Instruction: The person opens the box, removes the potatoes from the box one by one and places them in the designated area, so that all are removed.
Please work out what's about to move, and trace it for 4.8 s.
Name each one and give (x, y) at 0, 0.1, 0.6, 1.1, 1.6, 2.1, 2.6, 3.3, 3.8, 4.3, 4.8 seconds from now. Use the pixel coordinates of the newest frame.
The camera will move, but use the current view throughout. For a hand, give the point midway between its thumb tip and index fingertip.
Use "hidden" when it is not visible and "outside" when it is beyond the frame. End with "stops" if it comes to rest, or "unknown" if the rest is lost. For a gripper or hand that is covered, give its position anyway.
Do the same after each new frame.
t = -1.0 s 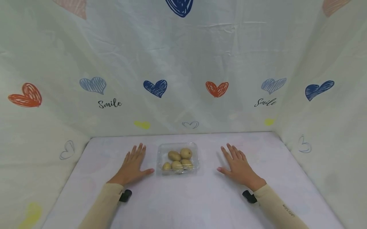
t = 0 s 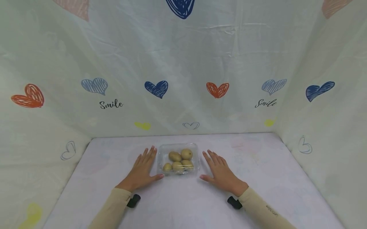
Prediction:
left hand: (156, 164) (157, 163) (160, 163) (164, 163) stops
right hand: (201, 166) (199, 165) (194, 163) stops

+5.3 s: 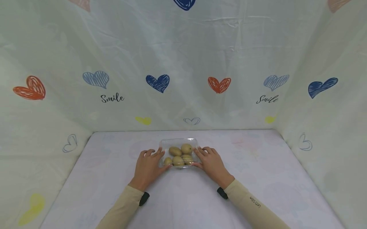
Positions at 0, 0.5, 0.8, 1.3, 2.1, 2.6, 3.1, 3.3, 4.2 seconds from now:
left hand: (165, 160) (164, 161) (164, 160) (163, 162) (163, 161) (163, 160) (162, 161) (162, 160) (161, 153)
right hand: (191, 158) (191, 159) (191, 159) (191, 159) (192, 159) (192, 159) (192, 158) (193, 157) (194, 150)

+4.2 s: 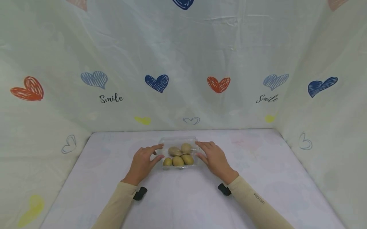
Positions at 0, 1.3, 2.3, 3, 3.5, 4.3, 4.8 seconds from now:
clear plastic clamshell box: (178, 152) (178, 149) (178, 144) stops
right hand: (194, 150) (195, 134) (195, 131) (196, 134) (189, 144) (183, 152) (184, 152)

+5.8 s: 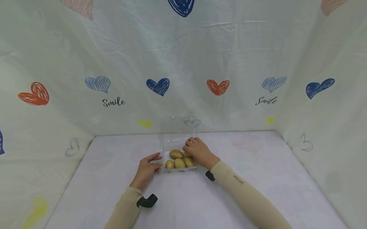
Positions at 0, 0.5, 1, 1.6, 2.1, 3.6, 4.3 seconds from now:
round potato with a dark spot: (189, 152) (191, 149) (201, 147) (215, 148) (216, 148) (206, 147) (210, 148)
right hand: (187, 152) (188, 153) (199, 151) (213, 151) (214, 151) (210, 150) (209, 149)

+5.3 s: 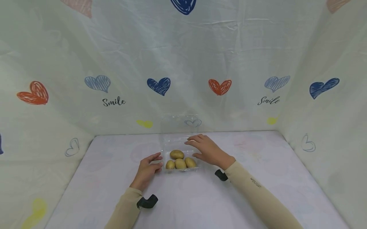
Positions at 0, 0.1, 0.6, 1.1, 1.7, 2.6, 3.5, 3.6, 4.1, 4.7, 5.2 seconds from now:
long oval potato: (177, 155) (177, 155) (177, 155) (177, 154) (177, 154) (177, 154) (179, 151) (181, 150) (191, 146) (209, 145) (220, 145)
right hand: (187, 151) (185, 152) (179, 156) (176, 156) (173, 156) (172, 156) (176, 155) (178, 154) (188, 148) (206, 146) (217, 147)

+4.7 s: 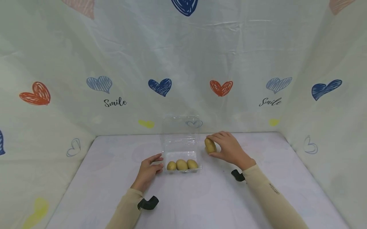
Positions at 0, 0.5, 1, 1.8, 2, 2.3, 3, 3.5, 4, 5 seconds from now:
long oval potato: (210, 146) (221, 146) (224, 148) (222, 149) stops
right hand: (207, 147) (218, 148) (222, 150) (220, 150) (220, 150) (219, 150) (219, 150) (216, 151) (201, 157) (188, 163)

